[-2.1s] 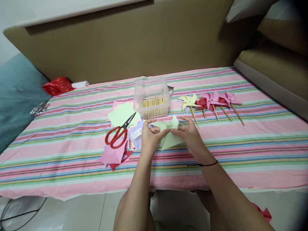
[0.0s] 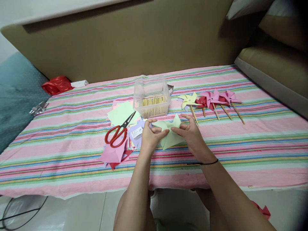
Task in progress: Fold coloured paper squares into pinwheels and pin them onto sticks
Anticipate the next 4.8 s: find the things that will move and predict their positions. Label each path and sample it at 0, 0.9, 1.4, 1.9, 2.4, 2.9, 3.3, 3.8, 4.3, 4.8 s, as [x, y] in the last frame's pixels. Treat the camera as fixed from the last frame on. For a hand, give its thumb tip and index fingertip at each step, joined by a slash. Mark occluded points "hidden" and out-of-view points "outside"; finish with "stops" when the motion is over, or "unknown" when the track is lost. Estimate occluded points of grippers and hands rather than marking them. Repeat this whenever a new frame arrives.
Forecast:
light green paper pinwheel: [169, 131] [168, 131] [154, 121] [161, 120] [167, 119] [171, 120] [170, 120] [171, 122] [172, 132] [170, 132]
left hand: [171, 129]/[156, 122] [169, 130]/[156, 123] [151, 120]/[146, 119] [159, 122]/[144, 122] [166, 123]/[150, 121] [170, 123]/[153, 121] [169, 123]/[152, 122] [171, 124]/[155, 122] [173, 135]/[161, 127] [171, 132]/[156, 124]
right hand: [172, 126]/[180, 115] [170, 129]/[178, 116] [170, 129]/[166, 118] [169, 126]/[168, 127] [170, 125]/[173, 125] [173, 122]/[191, 114] [172, 123]/[190, 113] [172, 124]/[186, 114] [172, 134]/[179, 117] [170, 132]/[177, 116]

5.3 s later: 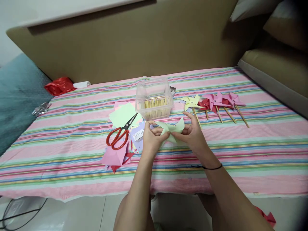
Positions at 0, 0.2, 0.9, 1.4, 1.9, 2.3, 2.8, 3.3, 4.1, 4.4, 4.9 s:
light green paper pinwheel: [171, 130] [171, 130] [172, 131] [168, 131] [151, 125] [152, 126] [156, 125] [165, 126] [169, 125] stops
small metal pin: hidden hidden hidden hidden hidden hidden [183, 129] [167, 134] [170, 129] stops
left hand: [171, 132]/[156, 125] [172, 133]/[156, 125] [173, 132]/[158, 125] [166, 130]/[151, 123] [150, 125]/[135, 121] [151, 126]/[137, 122] [156, 126]/[140, 122] [163, 127]/[148, 122] [169, 127]/[151, 121] stops
right hand: [172, 132]/[182, 113] [171, 133]/[182, 111] [172, 132]/[182, 115] [177, 128]/[182, 115] [179, 130]/[178, 134] [179, 129]/[179, 134] [185, 123]/[187, 122] [170, 133]/[171, 132] [171, 129]/[171, 128] stops

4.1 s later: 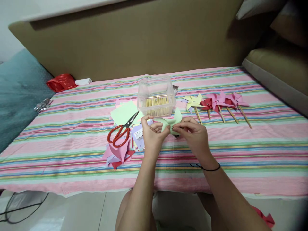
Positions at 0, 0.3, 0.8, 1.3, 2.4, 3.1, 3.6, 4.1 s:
light green paper pinwheel: [171, 124] [171, 124] [171, 124] [171, 124] [175, 127] [175, 129] [176, 129] [176, 126]
left hand: [171, 126]/[153, 119] [171, 126]/[153, 120] [171, 127]/[154, 119] [171, 127]/[155, 120] [173, 130]/[158, 119] [175, 131]/[160, 121] [176, 132]/[161, 122] [175, 127]/[160, 119]
right hand: [173, 127]/[173, 127] [173, 127]/[174, 127] [174, 127]/[173, 127] [173, 128]/[175, 128] [176, 130]/[186, 113] [175, 131]/[186, 114] [176, 132]/[187, 114] [177, 128]/[187, 111]

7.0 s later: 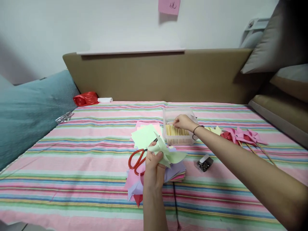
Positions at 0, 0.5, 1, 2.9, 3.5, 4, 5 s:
light green paper pinwheel: [165, 152] [158, 160] [159, 159] [162, 159] [175, 154] [198, 163] [208, 167]
wooden stick: hidden hidden hidden hidden [196, 122] [209, 158] [215, 164]
left hand: [161, 151]/[155, 140] [153, 154]/[146, 145] [153, 153]/[145, 143] [157, 154]/[150, 145] [172, 152]/[163, 142] [200, 158]/[183, 144] [210, 163]/[191, 146]

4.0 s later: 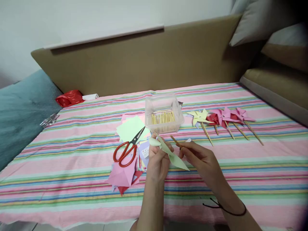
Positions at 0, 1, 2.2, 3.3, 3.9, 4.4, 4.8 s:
light green paper pinwheel: [168, 152] [179, 154] [180, 157] [179, 145] [163, 137] [164, 138] [167, 135]
wooden stick: [180, 146] [187, 150] [193, 155] [191, 159] [176, 153] [177, 155] [179, 153]
left hand: [168, 147]/[156, 134] [179, 151]/[166, 135] [179, 149]/[166, 134] [176, 143]/[159, 137] [162, 136]/[146, 134] [164, 137]/[145, 134] [164, 137]/[145, 131]
right hand: [182, 149]/[176, 147] [191, 152]/[187, 151] [197, 156]/[191, 153] [183, 156]/[181, 154] [182, 159]/[179, 159] [182, 162]/[179, 162] [183, 160]/[182, 159]

